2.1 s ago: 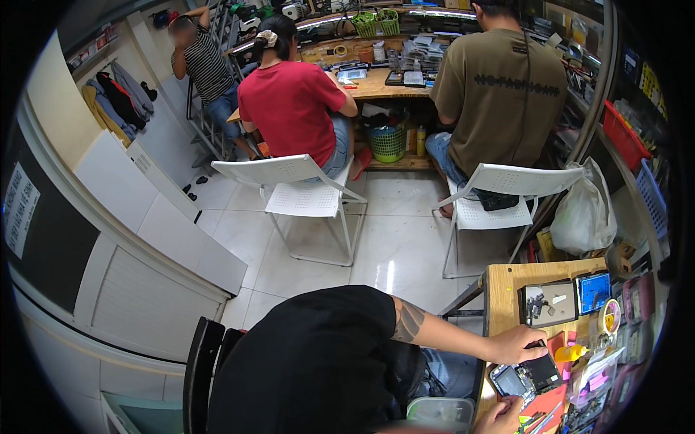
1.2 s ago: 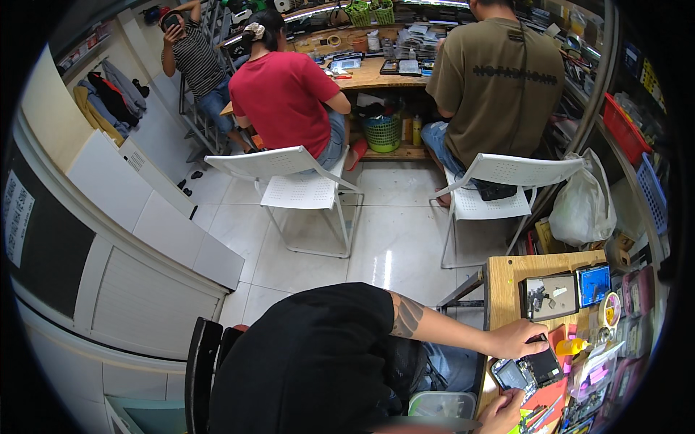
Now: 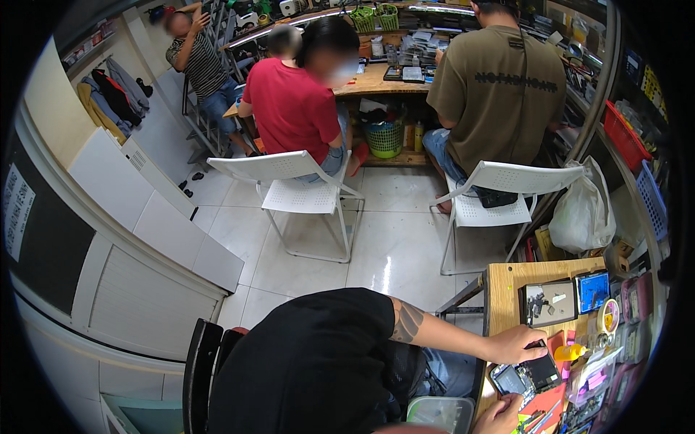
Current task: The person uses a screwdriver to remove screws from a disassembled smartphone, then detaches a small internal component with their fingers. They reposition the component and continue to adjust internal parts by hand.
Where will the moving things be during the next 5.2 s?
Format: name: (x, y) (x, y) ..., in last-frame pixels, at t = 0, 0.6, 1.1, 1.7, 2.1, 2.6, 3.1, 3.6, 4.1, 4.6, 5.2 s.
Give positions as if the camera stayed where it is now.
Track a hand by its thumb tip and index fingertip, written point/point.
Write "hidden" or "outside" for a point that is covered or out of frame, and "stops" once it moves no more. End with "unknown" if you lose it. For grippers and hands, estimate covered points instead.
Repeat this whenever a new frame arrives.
detached phone screen: (541, 366) (540, 368) (538, 346) (540, 281) (541, 293) stops
brass precision screwdriver: hidden hidden (535, 416) (535, 416) (535, 416) (535, 416) (534, 415) (552, 433) (537, 385) (536, 384) (532, 370)
left hand: (542, 353)/(537, 349) (543, 352)/(539, 349) (542, 324)/(541, 326) (537, 268)/(538, 261) (537, 283)/(538, 267) (537, 295)/(546, 280) (480, 384)/(522, 362) (485, 385)/(523, 363) stops
right hand: (504, 397)/(508, 391) (505, 398)/(504, 399) (496, 398)/(499, 397) (496, 400)/(500, 398) (492, 400)/(498, 399) (494, 401)/(497, 399) (539, 418)/(534, 425) (573, 430)/(570, 428) (537, 378)/(553, 379) (536, 376)/(547, 380) (528, 372)/(539, 373)

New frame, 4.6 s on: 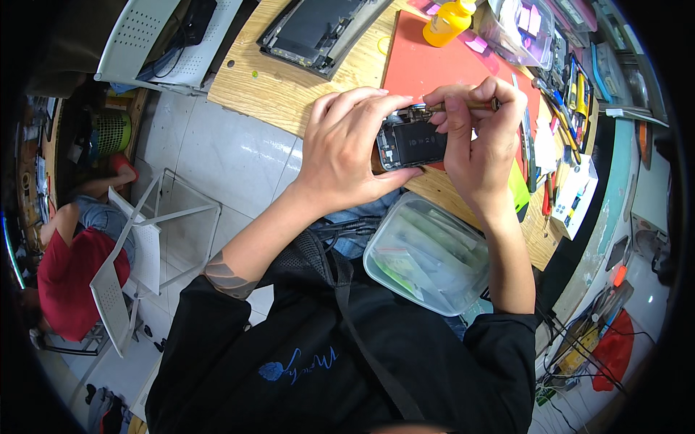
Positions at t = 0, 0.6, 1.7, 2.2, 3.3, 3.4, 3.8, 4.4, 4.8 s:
open blue smartphone body: (426, 137) (420, 135) (433, 133) (439, 130) (475, 80) (463, 71) (463, 74) (458, 73) (455, 75)
brass precision screwdriver: (460, 106) (429, 101) (552, 119) (509, 174) (505, 144) (504, 136) (497, 118) (493, 111) (529, 143)
left hand: (410, 169)/(409, 102) (409, 166)/(406, 102) (414, 90)/(407, 86) (426, 120)/(418, 80) (468, 83)/(463, 49) (458, 83)/(455, 53) (447, 81)/(450, 38) (426, 70)/(430, 63) (415, 67)/(417, 72)
right hand: (448, 97)/(471, 88) (427, 106)/(446, 96) (523, 121)/(532, 100) (486, 167)/(503, 155) (495, 139)/(513, 117) (491, 127)/(511, 105) (486, 109)/(501, 84) (480, 102)/(489, 76) (536, 129)/(534, 114)

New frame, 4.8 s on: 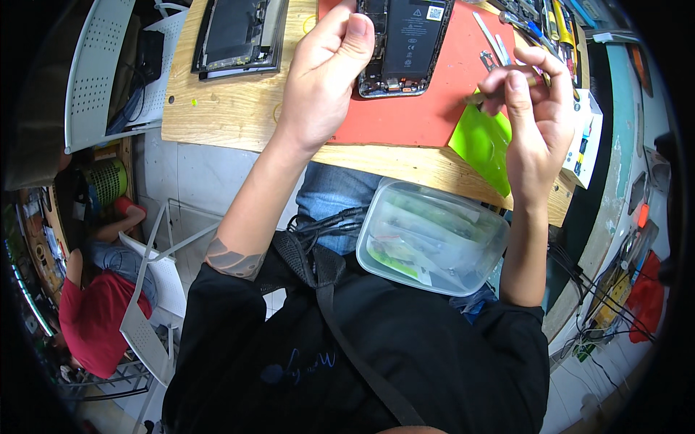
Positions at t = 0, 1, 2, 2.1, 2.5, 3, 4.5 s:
open blue smartphone body: (402, 33) (401, 39) (398, 43) (398, 42) (399, 45) (401, 47) (407, 51)
brass precision screwdriver: (508, 90) (467, 119) (445, 116) (446, 110) (449, 102) (450, 106) (443, 98)
left hand: (354, 38)/(358, 43) (380, 19)/(403, 23) (394, 29)/(402, 18) (394, 30)/(402, 19) (388, 34)/(399, 17) (373, 28)/(390, 15) (384, 33)/(397, 21)
right hand: (513, 70)/(506, 53) (441, 107)/(443, 88) (438, 116)/(428, 98) (438, 107)/(433, 92) (430, 96)/(430, 78) (437, 98)/(433, 78) (425, 100)/(431, 91)

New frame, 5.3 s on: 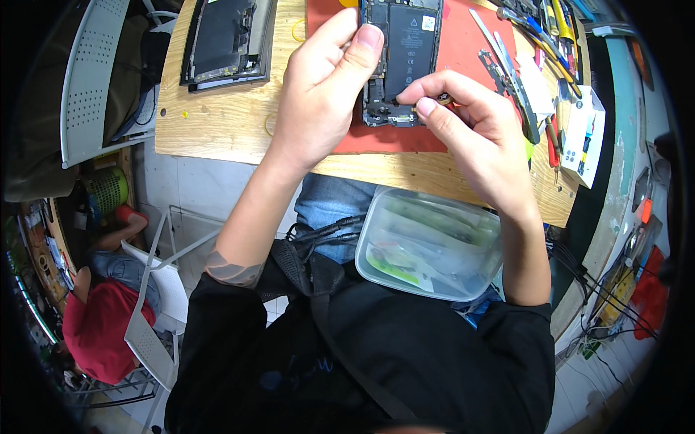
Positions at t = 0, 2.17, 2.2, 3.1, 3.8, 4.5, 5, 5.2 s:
open blue smartphone body: (400, 54) (406, 60) (406, 59) (411, 59) (409, 54) (413, 58) stops
brass precision screwdriver: (447, 102) hidden hidden hidden (436, 118) (433, 101) stops
small black flex cable component: (393, 114) (394, 132) (396, 132) (398, 133) (393, 128) hidden hidden hidden
left hand: (355, 27)/(385, 18) (406, 80)/(402, 35) (407, 81)/(403, 35) (381, 35)/(411, 37) (387, 35)/(404, 47) (396, 42)/(407, 57) (397, 51)/(391, 75) (398, 51)/(391, 72)
right hand: (422, 106)/(408, 103) (425, 123)/(408, 113) (425, 123)/(408, 113) (430, 130)/(415, 120) (407, 92)/(418, 88) (410, 99)/(423, 90) stops

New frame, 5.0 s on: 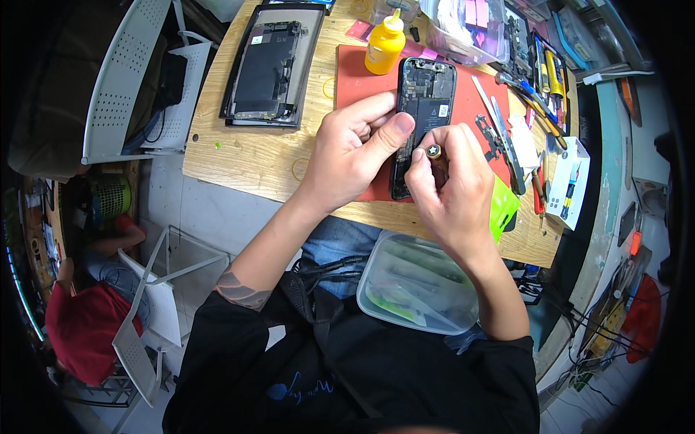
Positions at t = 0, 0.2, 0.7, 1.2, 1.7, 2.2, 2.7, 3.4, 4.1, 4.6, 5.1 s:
open blue smartphone body: (422, 125) (422, 124) (423, 124) (412, 122) (402, 121) (399, 124) (400, 127) (402, 126) (393, 132) (383, 157) (393, 161)
brass precision screwdriver: (437, 157) (438, 157) (444, 150) (445, 193) (433, 191) (420, 194) (423, 193) (427, 178) (422, 178) stops
left hand: (410, 118)/(403, 137) (411, 117)/(403, 134) (411, 119)/(424, 105) (413, 128)/(409, 94) (400, 126)/(399, 85) (393, 126)/(395, 86) (395, 128)/(397, 85) (389, 127)/(390, 75) (353, 130)/(340, 82) (341, 167)/(323, 131) (383, 172)/(388, 162)
right hand: (418, 157)/(428, 149) (419, 157)/(429, 149) (419, 149)/(431, 146) (416, 191)/(435, 170) (410, 184)/(428, 181) (404, 188)/(397, 179) (407, 189)/(399, 181) (404, 174)/(412, 164) (410, 172)/(419, 168) (410, 182)/(416, 174) (412, 184)/(413, 174)

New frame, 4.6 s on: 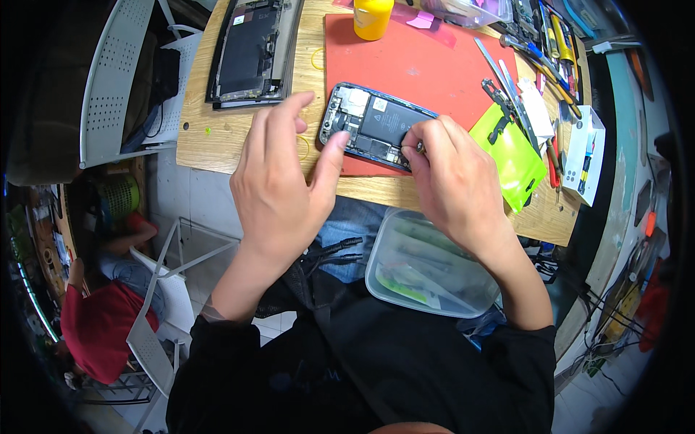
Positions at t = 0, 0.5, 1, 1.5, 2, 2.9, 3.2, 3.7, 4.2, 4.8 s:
open blue smartphone body: (382, 128) (394, 132) (406, 137) (407, 139) (407, 140) (403, 136) (403, 136) (404, 135) (403, 135) (395, 135)
brass precision screwdriver: (420, 148) (423, 149) (466, 178) (468, 182) (458, 182) (460, 161) (462, 165) (462, 161) (461, 164) (457, 165)
left hand: (337, 141)/(314, 105) (383, 144)/(387, 133) (386, 145)/(388, 136) (388, 146)/(391, 134) (390, 146)/(397, 136) (390, 146)/(392, 134) unknown
right hand: (415, 154)/(420, 145) (417, 156)/(417, 145) (446, 170)/(462, 137) (442, 173)/(462, 141) (434, 174)/(449, 158) (434, 167)/(448, 152) (436, 168)/(448, 154) (439, 167)/(451, 153) (432, 165)/(451, 156) (429, 163)/(450, 159)

